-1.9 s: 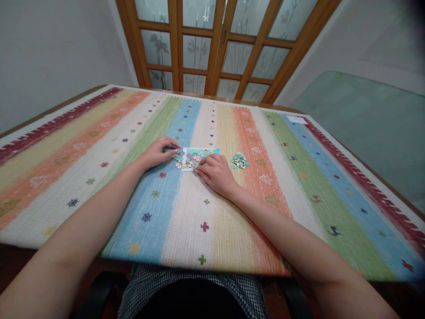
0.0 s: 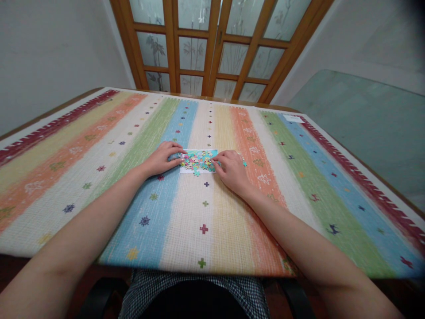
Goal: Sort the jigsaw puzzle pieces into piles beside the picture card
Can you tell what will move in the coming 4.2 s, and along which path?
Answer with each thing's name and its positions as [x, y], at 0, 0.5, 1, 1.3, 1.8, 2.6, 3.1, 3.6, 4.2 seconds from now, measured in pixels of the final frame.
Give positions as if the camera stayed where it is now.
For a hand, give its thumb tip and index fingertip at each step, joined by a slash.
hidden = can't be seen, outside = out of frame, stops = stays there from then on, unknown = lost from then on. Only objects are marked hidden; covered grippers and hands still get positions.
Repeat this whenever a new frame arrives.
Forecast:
cartoon picture card: [199, 160] [199, 160] [199, 160] [201, 161] [198, 159] [193, 148] [199, 138] [215, 127] [229, 140]
left hand: [184, 161]/[187, 156] [192, 168]/[194, 164] [191, 161]/[190, 162] [184, 154]/[186, 152] [191, 180]/[188, 148] [192, 168]/[180, 137] [192, 168]/[181, 138] [194, 178]/[186, 144] [190, 160]/[187, 144]
right hand: [214, 162]/[211, 163] [209, 168]/[208, 163] [222, 156]/[217, 153] [219, 151]/[217, 150] [210, 150]/[213, 151] [208, 137]/[212, 137] [217, 128]/[220, 129] [233, 123]/[238, 124] [249, 136]/[256, 140]

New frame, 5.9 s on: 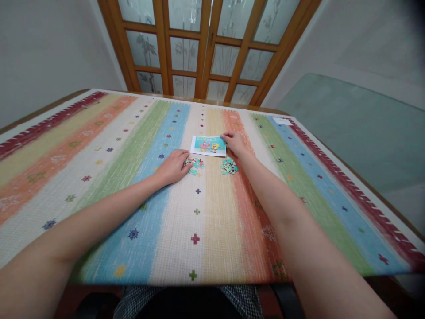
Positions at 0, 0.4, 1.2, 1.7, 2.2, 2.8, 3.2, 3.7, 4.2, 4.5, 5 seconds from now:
pile of multicolored puzzle pieces: [194, 165] [194, 165] [194, 165] [194, 165] [194, 165] [191, 168] [193, 169] [197, 171] [195, 176] [196, 177] [193, 179]
left hand: [191, 165]/[191, 157] [192, 165]/[193, 158] [197, 176]/[195, 157] [198, 178]/[194, 154] [190, 178]/[184, 154] [190, 179]/[189, 160] [194, 181]/[198, 162] [194, 188]/[200, 170] [199, 189]/[204, 165] [202, 188]/[206, 169] [197, 187]/[200, 174]
right hand: [220, 136]/[222, 139] [224, 138]/[223, 139] [225, 137]/[225, 139] [228, 136]/[227, 140] [208, 182]/[206, 183] [208, 182]/[206, 180] [206, 161]/[207, 150] [209, 167]/[207, 158] [230, 162]/[225, 152] [227, 166]/[222, 159] [221, 170]/[221, 159]

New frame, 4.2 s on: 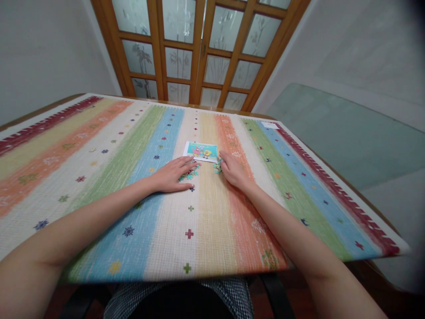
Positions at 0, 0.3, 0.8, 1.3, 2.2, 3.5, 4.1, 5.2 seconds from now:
pile of multicolored puzzle pieces: [189, 174] [190, 175] [187, 177] hidden hidden [165, 163] stops
pile of turquoise puzzle pieces: [218, 166] [217, 166] [219, 167] [220, 166] [220, 167] [219, 167] [220, 169] [215, 174]
left hand: [193, 187]/[198, 165] [196, 187]/[200, 168] [191, 185]/[194, 173] [192, 183]/[202, 175] [180, 169]/[184, 168] [195, 186]/[201, 180] [193, 183]/[198, 178] [200, 170]/[205, 162]
right hand: [222, 162]/[218, 153] [219, 166]/[215, 159] [214, 170]/[214, 160] [226, 161]/[221, 154] [224, 160]/[220, 155] [224, 164]/[216, 160] [220, 169]/[215, 165] [225, 176]/[211, 164]

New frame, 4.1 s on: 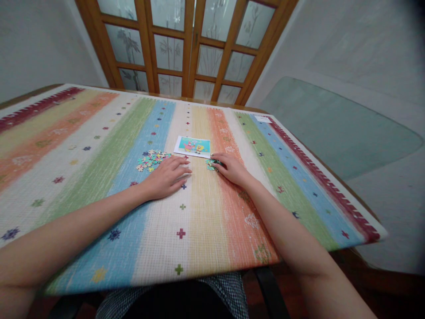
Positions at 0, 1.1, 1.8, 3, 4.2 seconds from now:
pile of turquoise puzzle pieces: [212, 165] [208, 170] [204, 172] [212, 177] [210, 176]
left hand: [185, 180]/[190, 175] [192, 166]/[198, 157] [184, 163]/[192, 154] [194, 193]/[205, 184] [193, 191]/[204, 183]
right hand: [213, 165]/[208, 160] [218, 171]/[204, 160] [214, 176]/[201, 162] [222, 183]/[213, 174] [225, 183]/[216, 174]

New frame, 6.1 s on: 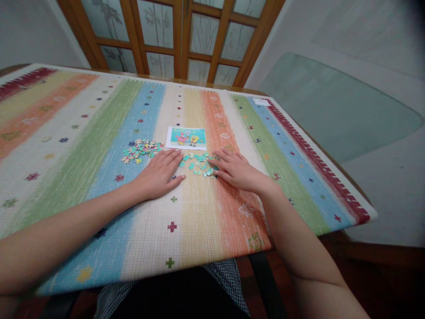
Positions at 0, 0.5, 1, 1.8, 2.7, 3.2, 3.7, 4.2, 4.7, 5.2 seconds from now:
left hand: [184, 176]/[184, 156] [184, 176]/[185, 156] [183, 177]/[184, 158] [179, 165]/[181, 163] [181, 175]/[189, 165] stops
right hand: [215, 171]/[208, 163] [207, 168]/[203, 168] [206, 167]/[207, 166] [190, 156]/[193, 159] [221, 141]/[218, 149] [222, 142]/[219, 150] [221, 144]/[218, 151] [221, 143]/[218, 150] [227, 142]/[226, 145] [225, 146]/[223, 148]

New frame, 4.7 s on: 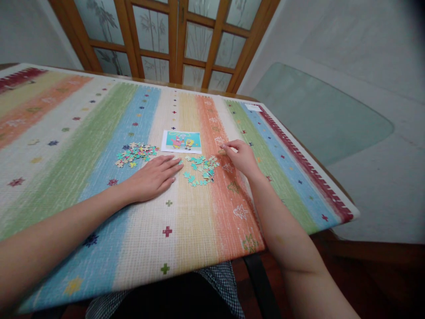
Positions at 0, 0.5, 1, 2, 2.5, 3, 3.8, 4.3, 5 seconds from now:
right hand: [222, 146]/[221, 148] [220, 150]/[219, 151] [206, 159]/[203, 156] [190, 160]/[180, 165] [192, 159]/[189, 161] [186, 165]/[189, 166] [186, 164]/[191, 166] [188, 162]/[191, 164] [187, 164]/[184, 163]

